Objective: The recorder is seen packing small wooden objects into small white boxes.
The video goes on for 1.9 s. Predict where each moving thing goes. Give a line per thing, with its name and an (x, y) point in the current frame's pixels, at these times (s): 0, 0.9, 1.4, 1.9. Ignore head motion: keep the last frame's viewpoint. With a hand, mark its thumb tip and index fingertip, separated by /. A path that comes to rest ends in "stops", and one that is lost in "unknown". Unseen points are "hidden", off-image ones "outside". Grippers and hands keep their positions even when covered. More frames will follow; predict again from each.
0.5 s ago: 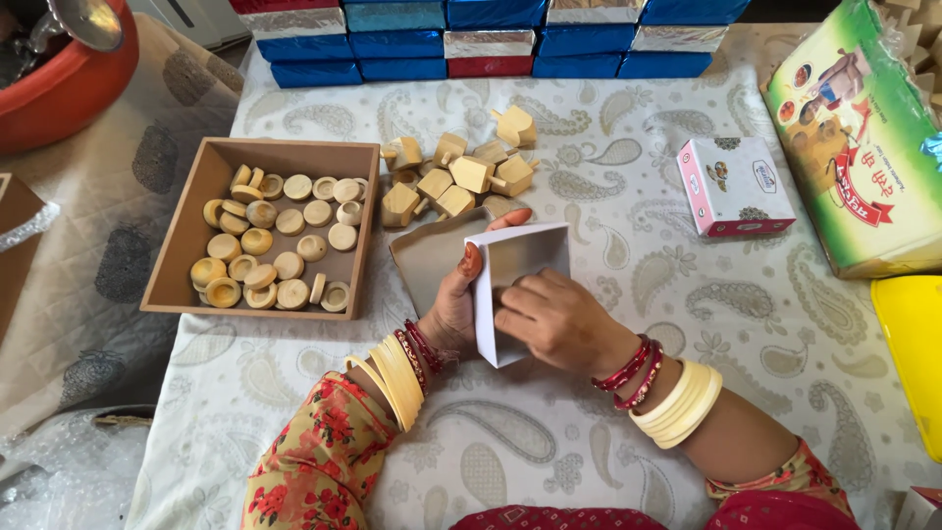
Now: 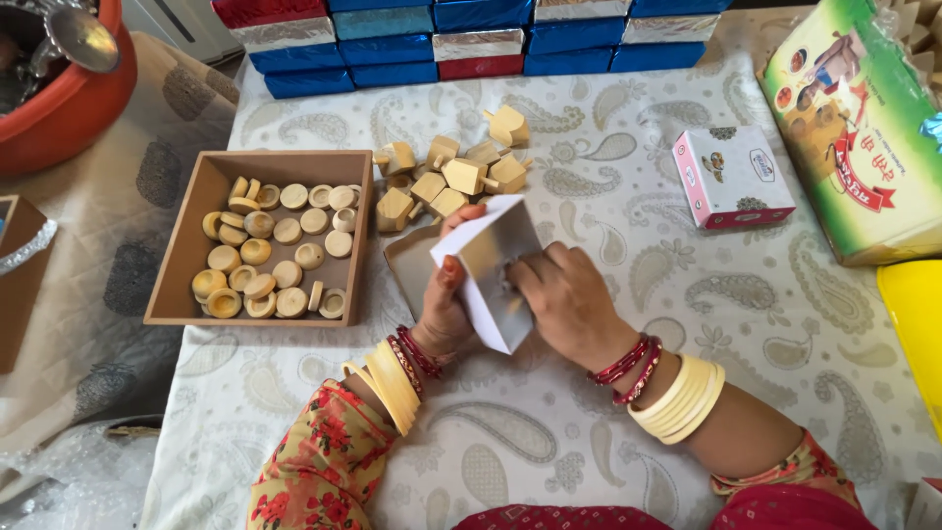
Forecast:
small open white box: (490, 274) (502, 257) (617, 196) (583, 197)
flat brown-grey cardboard box blank: (427, 268) (427, 268) (428, 264) (442, 292)
left hand: (453, 265)/(480, 210) (425, 242)/(468, 194) (525, 288)/(506, 255) (538, 281)/(522, 257)
right hand: (520, 288)/(514, 271) (541, 256)/(539, 245) (637, 174)/(649, 170) (621, 188)/(636, 191)

